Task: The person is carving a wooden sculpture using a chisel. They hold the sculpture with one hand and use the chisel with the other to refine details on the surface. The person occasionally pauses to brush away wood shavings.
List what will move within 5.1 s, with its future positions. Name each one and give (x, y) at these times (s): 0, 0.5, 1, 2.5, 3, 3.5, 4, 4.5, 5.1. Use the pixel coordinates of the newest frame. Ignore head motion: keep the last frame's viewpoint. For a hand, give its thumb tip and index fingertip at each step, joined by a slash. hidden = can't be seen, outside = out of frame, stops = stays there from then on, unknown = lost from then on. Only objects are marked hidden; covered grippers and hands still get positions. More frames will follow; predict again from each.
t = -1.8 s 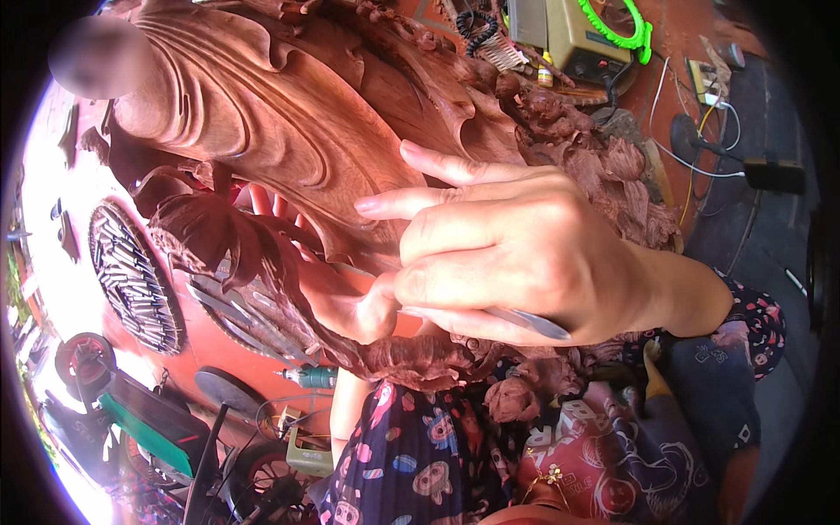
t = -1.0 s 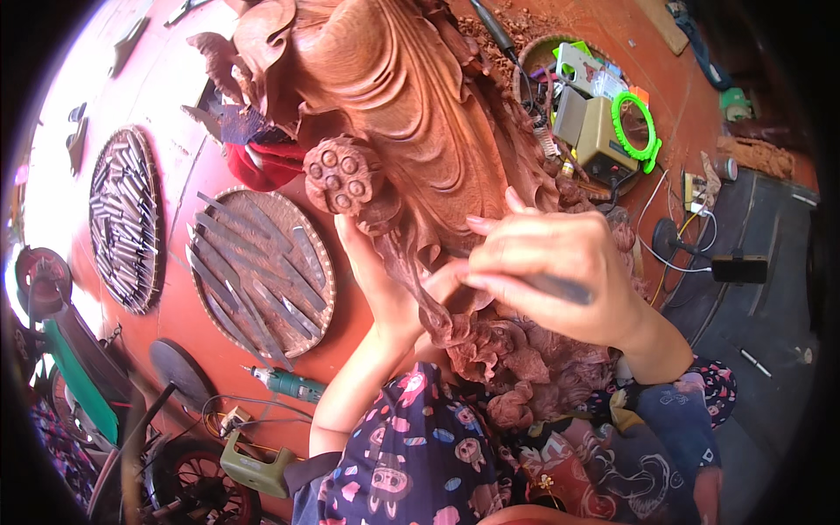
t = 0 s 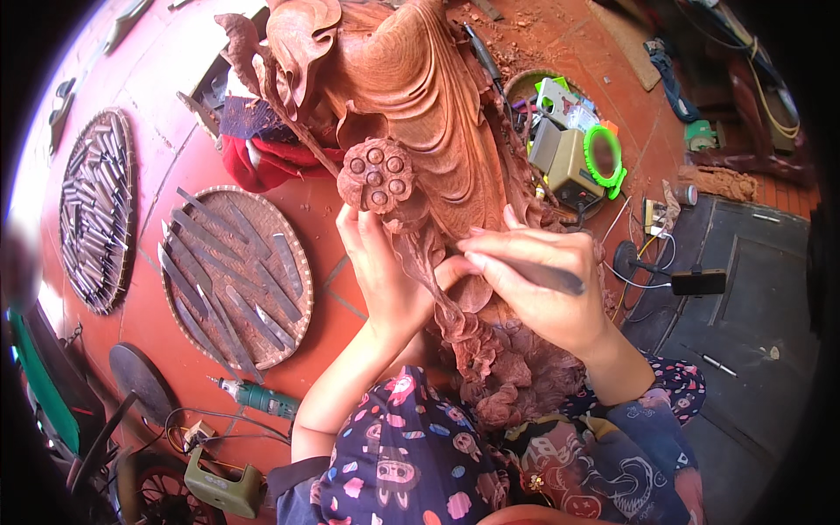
flat steel carving chisel: (520, 266) (523, 278) (531, 260) (568, 254) (596, 241) (637, 275) (694, 284) (571, 221) (553, 244)
left hand: (476, 265)/(373, 206) (478, 265)/(371, 204) (482, 254)/(371, 196) (447, 279)/(344, 216) (352, 341)/(341, 326) (371, 347)/(369, 338) (241, 339)/(235, 328) (362, 309)/(355, 297) (361, 336)/(360, 329)
right hand: (483, 261)/(470, 245) (483, 261)/(471, 246) (487, 249)/(476, 235) (560, 266)/(542, 224) (586, 252)/(560, 254) (587, 294)/(590, 279) (653, 307)/(655, 294) (521, 251)/(521, 234) (523, 270)/(516, 252)

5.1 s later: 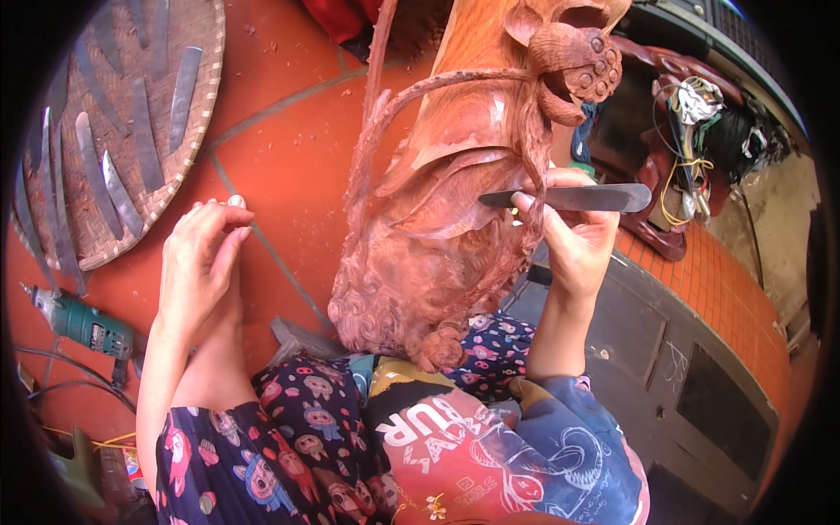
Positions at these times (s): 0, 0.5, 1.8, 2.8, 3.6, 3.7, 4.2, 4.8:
flat steel carving chisel: (564, 198) (556, 195) (566, 206) (564, 219) (571, 215) (558, 214) (559, 205) (542, 171)
left hand: (239, 233)/(240, 221) (233, 227)/(235, 214) (219, 220)/(224, 208) (212, 222)/(218, 210) (213, 223)/(217, 211) (215, 220)/(220, 210) (217, 218)/(222, 208) (471, 189)/(464, 78)
right hand: (515, 207)/(522, 188) (519, 204)/(513, 185) (524, 206)/(519, 192) (527, 217)/(526, 206) (527, 207)/(526, 192) (528, 212)/(516, 200) (522, 203)/(513, 192) (514, 181)/(509, 168)

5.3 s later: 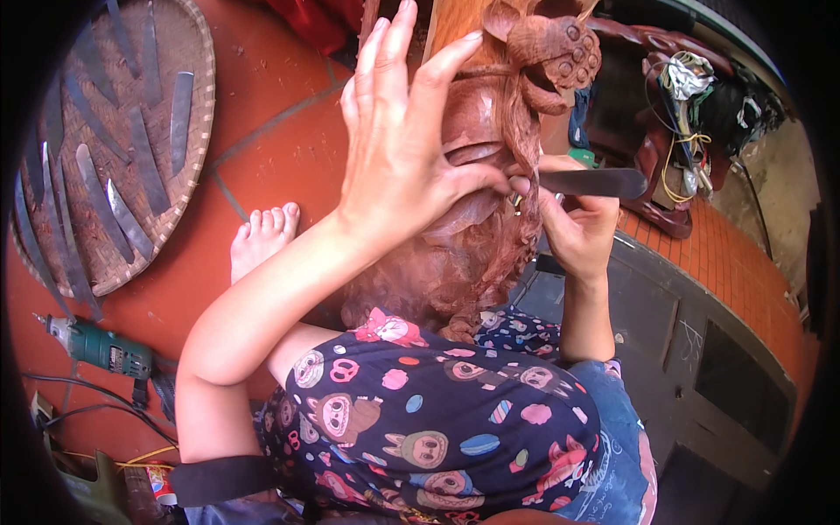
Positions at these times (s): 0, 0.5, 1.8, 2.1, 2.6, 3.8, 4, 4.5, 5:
flat steel carving chisel: (567, 182) (566, 177) (563, 182) (565, 172) (569, 162) (573, 177) (565, 191) (580, 180) (611, 178)
left hand: (488, 180)/(468, 40) (488, 181)/(471, 50) (491, 173)/(495, 34) (497, 170)/(485, 26) (478, 172)/(459, 42) (477, 173)/(464, 73) (478, 187)/(441, 85) (485, 163)/(469, 24) (412, 189)/(386, 142)
right hand: (522, 188)/(514, 176) (519, 186)/(514, 171) (522, 183)/(523, 167) (522, 178)/(521, 160) (523, 172)/(517, 156) (526, 191)/(519, 170) (522, 193)/(513, 172) (527, 185)/(527, 161) (564, 181)/(577, 165)

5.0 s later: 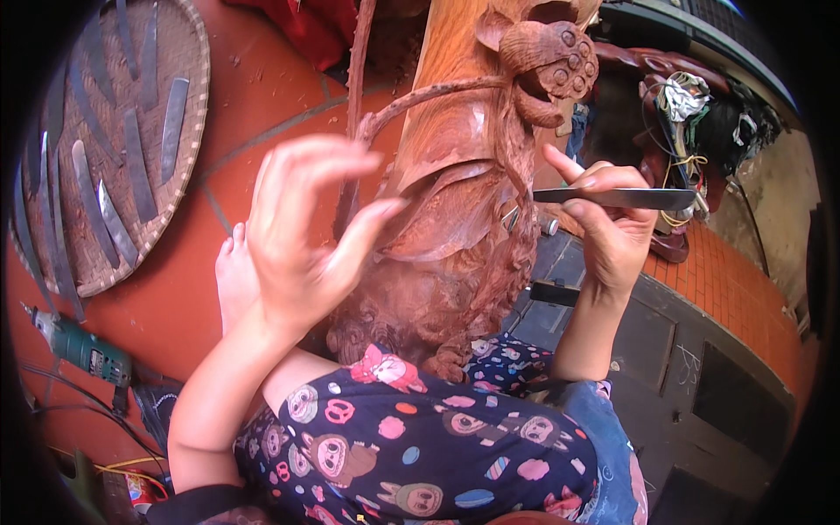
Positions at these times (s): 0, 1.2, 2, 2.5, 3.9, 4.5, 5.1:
flat steel carving chisel: (609, 198) (575, 184) (566, 179) (570, 180) (572, 207) (583, 203) (569, 191)
left hand: (399, 210)/(371, 158) (480, 195)/(448, 55) (393, 155)/(336, 68) (273, 145)/(236, 100) (444, 264)/(489, 219) (431, 255)/(467, 203) (424, 188)/(404, 138)
right hand: (559, 203)/(573, 186) (515, 208)/(514, 190) (521, 194)/(517, 186) (528, 190)/(524, 178) (511, 213)/(513, 191) (523, 202)/(530, 182) (511, 194)/(517, 174)

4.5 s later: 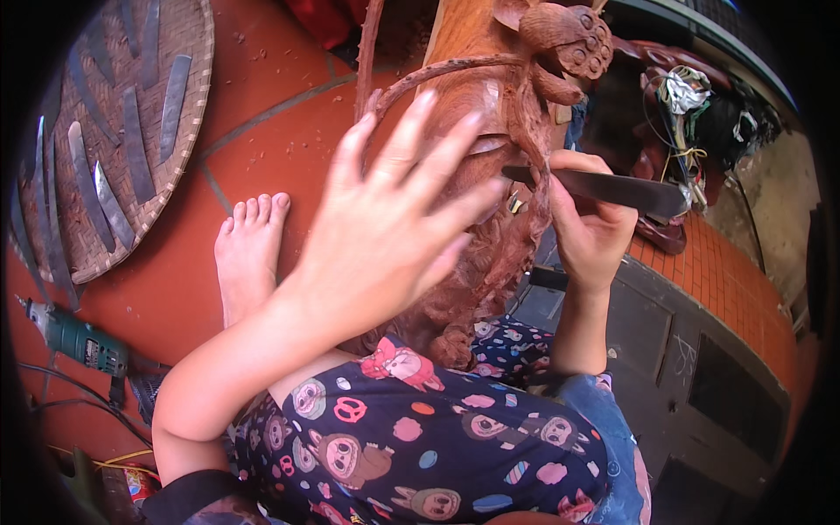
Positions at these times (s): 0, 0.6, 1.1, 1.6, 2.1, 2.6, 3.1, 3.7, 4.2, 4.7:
flat steel carving chisel: (593, 185) (579, 174) (581, 174) (584, 175) (587, 154) (580, 166) (606, 173) (622, 147) (561, 158) (525, 104)
left hand: (441, 232)/(479, 181) (436, 165)/(419, 113) (502, 162)/(499, 19) (507, 157)/(500, 33) (507, 151)/(504, 38) (506, 153)/(506, 36) (323, 151)/(325, 131) (217, 250)/(219, 226) (365, 185)/(362, 99) (410, 160)/(377, 37)
right hand: (534, 183)/(542, 163) (521, 174)/(528, 155) (532, 171)/(531, 152) (538, 166)/(531, 152) (535, 159)/(528, 148) (529, 168)/(522, 154) (552, 184)/(561, 163) (577, 159)/(578, 142) (521, 170)/(524, 153) (504, 148)/(508, 142)

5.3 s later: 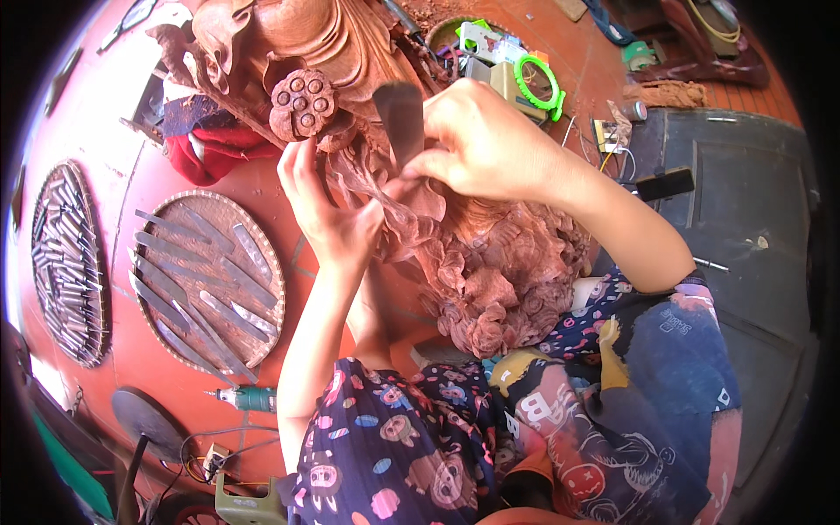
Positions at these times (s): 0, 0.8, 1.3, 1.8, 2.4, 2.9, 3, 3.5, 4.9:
flat steel carving chisel: (402, 131) (388, 129) (405, 101) (406, 101) (602, 55) (566, 77) (542, 83) (422, 148) (384, 131)
left hand: (403, 186)/(309, 135) (405, 172)/(309, 131) (401, 162)/(302, 126) (399, 159)/(301, 126) (195, 469)/(160, 450) (686, 281)/(744, 213) (646, 310)/(691, 233) (608, 270)/(583, 162) (593, 263)/(566, 147)
right hand: (410, 172)/(414, 161) (410, 163)/(430, 153) (417, 134)/(444, 129) (418, 143)/(431, 138) (555, 72)/(542, 44) (513, 101)/(497, 68) (503, 143)/(491, 117) (425, 189)/(430, 172) (428, 186)/(429, 168)

